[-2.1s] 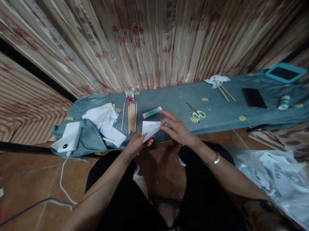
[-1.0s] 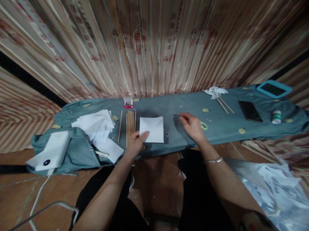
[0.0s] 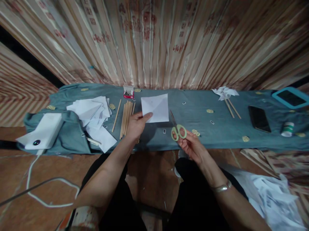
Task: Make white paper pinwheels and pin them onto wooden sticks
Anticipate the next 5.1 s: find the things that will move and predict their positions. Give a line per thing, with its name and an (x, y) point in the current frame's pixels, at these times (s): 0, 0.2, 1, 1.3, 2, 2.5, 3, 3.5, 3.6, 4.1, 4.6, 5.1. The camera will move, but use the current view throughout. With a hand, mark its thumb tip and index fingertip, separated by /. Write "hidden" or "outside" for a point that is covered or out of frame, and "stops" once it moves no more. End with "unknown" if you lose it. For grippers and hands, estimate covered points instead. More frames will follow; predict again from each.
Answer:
white paper square: (155, 108) (153, 108) (148, 106) (153, 109) (157, 112) (156, 112) (159, 113) (159, 114) (159, 114) (160, 115) (155, 113) (170, 135)
green-handled scissors: (177, 128) (175, 132) (168, 138) (169, 137) (171, 138) (171, 139) (172, 139) (173, 137) (173, 137) (173, 137) (186, 129) (184, 126)
left hand: (154, 114)/(152, 113) (151, 113)/(150, 112) (145, 109)/(145, 110) (150, 113)/(149, 114) (153, 115)/(152, 116) (153, 115)/(152, 117) (155, 117)/(154, 118) (156, 118)/(154, 119) (156, 118)/(154, 119) (157, 118)/(155, 119) (153, 116)/(151, 117) (167, 134)/(163, 135)
right hand: (180, 131)/(178, 129) (180, 134)/(176, 132) (173, 143)/(167, 140) (172, 142)/(165, 138) (173, 143)/(166, 139) (170, 145)/(167, 139) (171, 145)/(167, 139) (172, 144)/(168, 139) (172, 145)/(168, 139) (171, 146)/(168, 139) (183, 134)/(180, 130) (177, 134)/(179, 125)

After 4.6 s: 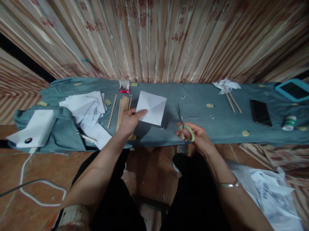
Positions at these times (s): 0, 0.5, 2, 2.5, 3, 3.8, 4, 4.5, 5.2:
white paper square: (151, 108) (167, 131) (143, 106) (145, 105) (148, 106) (148, 107) (148, 107) (147, 106) (150, 110)
green-handled scissors: (183, 124) (180, 121) (164, 125) (161, 135) (161, 135) stops
left hand: (148, 112)/(147, 112) (164, 130)/(160, 131) (147, 110)/(143, 107) (146, 109)/(143, 108) (150, 110)/(146, 109) (150, 110)/(146, 110) (150, 110)/(146, 109) (149, 110)/(146, 109) (152, 116)/(149, 114)
right hand: (180, 129)/(177, 125) (173, 130)/(176, 120) (157, 130)/(157, 124) (157, 145)/(154, 139) (158, 143)/(155, 138) (157, 142)/(155, 138) (157, 143)/(156, 138) (157, 144)/(156, 138) (158, 141)/(158, 137)

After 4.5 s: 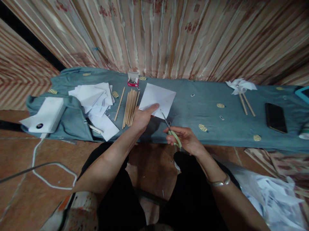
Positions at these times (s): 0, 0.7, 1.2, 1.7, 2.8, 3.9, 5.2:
white paper square: (157, 101) (160, 104) (162, 105) (162, 105) (159, 103) (173, 121) (160, 95)
green-handled scissors: (170, 130) (172, 129) (173, 129) (173, 129) (172, 131) (193, 118) (170, 129)
left hand: (159, 105)/(155, 104) (161, 111)/(158, 109) (163, 112)/(159, 111) (164, 112)/(160, 111) (161, 109)/(158, 108) (168, 123)/(167, 122) (158, 97)/(155, 98)
right hand: (165, 140)/(164, 134) (167, 137)/(166, 133) (168, 137)/(167, 133) (168, 136)/(167, 133) (168, 138)/(168, 136) (182, 125)/(184, 120) (166, 134)/(161, 132)

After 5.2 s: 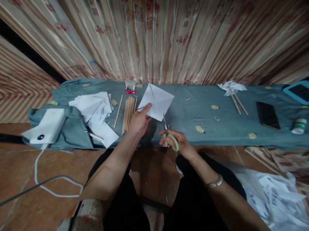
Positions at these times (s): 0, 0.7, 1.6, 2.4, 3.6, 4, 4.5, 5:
white paper square: (156, 101) (158, 103) (158, 104) (160, 106) (159, 105) (150, 103) (164, 123) (165, 111)
green-handled scissors: (167, 133) (166, 133) (166, 132) (168, 131) (167, 132) (172, 133) (186, 119) (184, 115)
left hand: (154, 103)/(151, 104) (156, 105)/(154, 107) (156, 106)/(154, 108) (159, 108)/(156, 110) (157, 107)/(154, 109) (148, 104)/(145, 103) (163, 120)/(159, 120) (169, 120)/(166, 117)
right hand: (164, 138)/(159, 136) (162, 137)/(159, 136) (162, 137)/(160, 135) (162, 137)/(161, 135) (162, 137)/(161, 136) (167, 136)/(166, 135) (175, 125)/(177, 120) (174, 116)/(178, 114)

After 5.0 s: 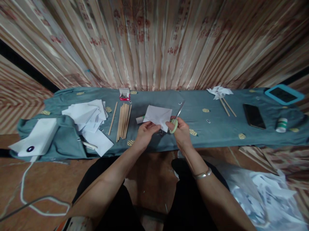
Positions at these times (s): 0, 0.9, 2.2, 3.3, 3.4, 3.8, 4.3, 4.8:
white paper square: (158, 117) (147, 106) (151, 111) (152, 112) (152, 113) (153, 113) (152, 114) (151, 115)
green-handled scissors: (176, 120) (160, 138) stops
left hand: (162, 126)/(159, 123) (147, 114)/(145, 116) (151, 118)/(150, 120) (152, 119)/(151, 120) (152, 119)/(151, 120) (153, 119)/(151, 121) (153, 119)/(151, 121) (152, 119)/(150, 118)
right hand: (166, 122)/(170, 119) (155, 142)/(154, 142) stops

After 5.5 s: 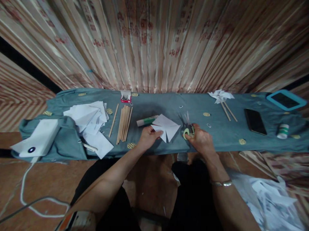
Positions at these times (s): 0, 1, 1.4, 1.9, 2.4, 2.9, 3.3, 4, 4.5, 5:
white paper square: (166, 127) (163, 130) (160, 129) stops
green and white glue stick: (148, 121) (150, 116) (149, 113) (154, 110) (165, 108) (176, 111) (179, 115) (169, 118) (166, 120) (165, 120)
white glue stick cap: (139, 123) (142, 119) (142, 118) (145, 115) (156, 117) (144, 120) (148, 121) stops
left hand: (163, 132)/(162, 131) (142, 121)/(145, 115) (144, 119)/(144, 112) (150, 116)/(150, 113) (161, 117)/(158, 113) (146, 122)/(148, 115) (153, 122)/(152, 110) (164, 146)/(165, 134) stops
right hand: (185, 134)/(192, 125) (172, 127)/(173, 123) (166, 123)/(164, 119) (164, 111)/(163, 110) (164, 106)/(164, 111) (176, 110)/(174, 112) (178, 115)/(176, 119) (163, 126)/(167, 124) (161, 127)/(165, 125) (160, 127)/(165, 124)

